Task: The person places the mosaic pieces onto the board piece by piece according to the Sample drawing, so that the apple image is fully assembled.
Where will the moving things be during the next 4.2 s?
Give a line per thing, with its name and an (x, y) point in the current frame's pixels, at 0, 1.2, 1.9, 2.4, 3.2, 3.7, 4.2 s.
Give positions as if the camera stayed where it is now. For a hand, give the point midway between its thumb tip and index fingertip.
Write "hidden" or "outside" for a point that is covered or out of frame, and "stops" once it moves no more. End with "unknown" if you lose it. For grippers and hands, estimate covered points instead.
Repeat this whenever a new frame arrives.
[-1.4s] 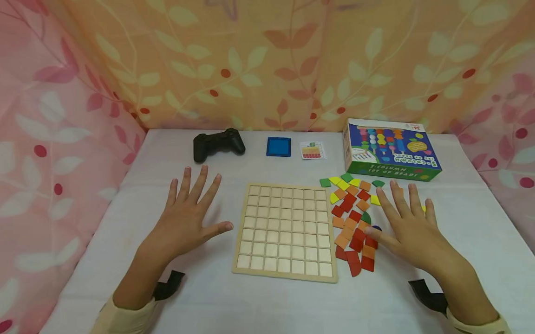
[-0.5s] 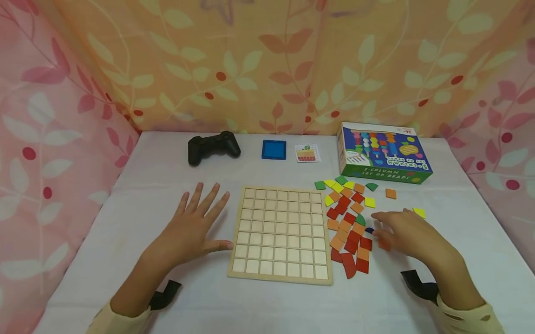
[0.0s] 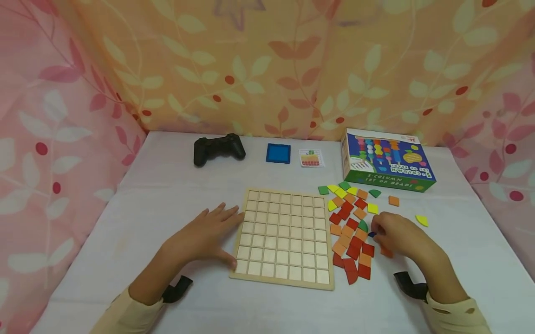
dark blue half-round tile: (372, 235) (286, 202) (274, 207) hidden hidden (273, 209) (273, 209)
right hand: (373, 241) (285, 203) (270, 207) (269, 210) (268, 210) (292, 204) (366, 225)

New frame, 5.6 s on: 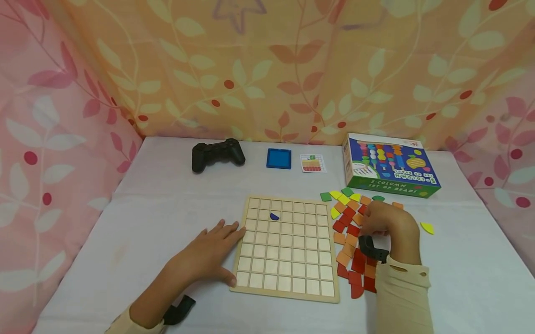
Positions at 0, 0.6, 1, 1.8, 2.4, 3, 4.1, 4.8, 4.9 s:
green quarter-circle tile: hidden (374, 228) (372, 219) (307, 188) (288, 205) stops
right hand: (364, 236) (378, 234) (374, 226) (306, 188) (286, 201) (286, 205) (329, 198) (322, 196) (322, 196)

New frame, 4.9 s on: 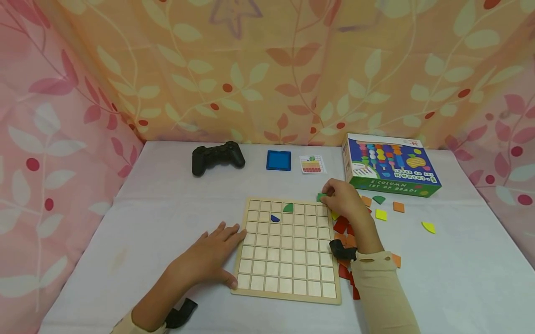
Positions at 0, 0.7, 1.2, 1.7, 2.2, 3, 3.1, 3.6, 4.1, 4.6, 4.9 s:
green square tile: (321, 198) (299, 206) stops
green quarter-circle tile: (379, 199) (379, 199) (379, 199) (379, 199) (377, 198) (375, 192) (366, 194) (322, 203) (298, 218) stops
right hand: (322, 197) (300, 204) (299, 207) (315, 199) (379, 198) (369, 195) (365, 195) (323, 203) (299, 220) (303, 209) (341, 195)

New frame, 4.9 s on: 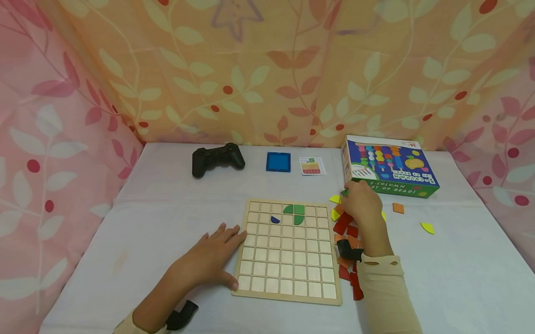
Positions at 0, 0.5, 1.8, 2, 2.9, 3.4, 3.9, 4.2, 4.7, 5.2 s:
green square tile: (344, 193) (337, 190) (332, 197) (325, 199) (288, 217) stops
yellow quarter-circle tile: (335, 199) (335, 199) (335, 199) (335, 199) (335, 199) (335, 199) (335, 199) (335, 199) (320, 199) (314, 199)
right hand: (341, 196) (336, 194) (327, 200) (320, 202) (283, 221) (289, 217) (338, 198) (327, 195) (320, 198) (313, 196)

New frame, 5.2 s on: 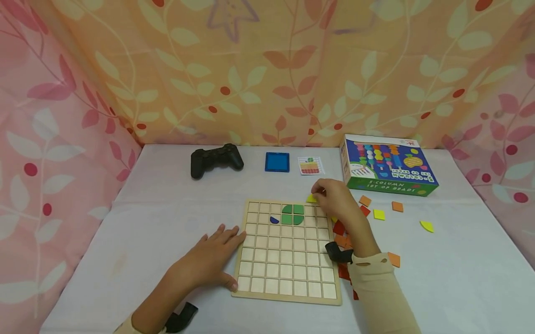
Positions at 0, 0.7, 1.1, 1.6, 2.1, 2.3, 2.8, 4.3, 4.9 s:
yellow quarter-circle tile: (312, 199) (255, 225) stops
yellow square tile: (379, 214) (379, 214) (379, 214) (379, 214) (379, 214) (379, 214) (379, 214) (356, 201) (298, 213)
right hand: (312, 196) (255, 222) (250, 230) (249, 229) (250, 229) (252, 232) (308, 205) (357, 201) (300, 211)

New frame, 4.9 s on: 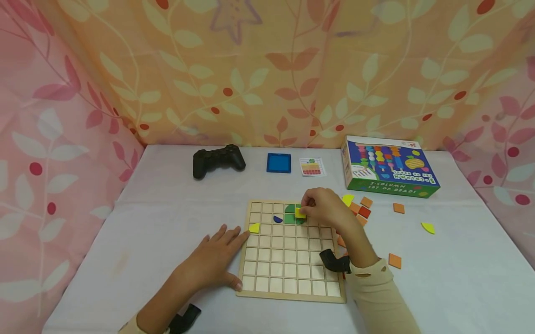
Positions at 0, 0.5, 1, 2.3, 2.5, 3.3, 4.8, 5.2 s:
yellow square tile: (300, 213) (270, 226) (265, 229) stops
yellow square tile: (349, 198) (349, 198) (349, 198) (347, 198) (351, 201) hidden (276, 229) (277, 229)
right hand: (301, 212) (271, 224) (265, 228) (347, 202) (350, 204) (312, 215) (281, 250) (322, 229)

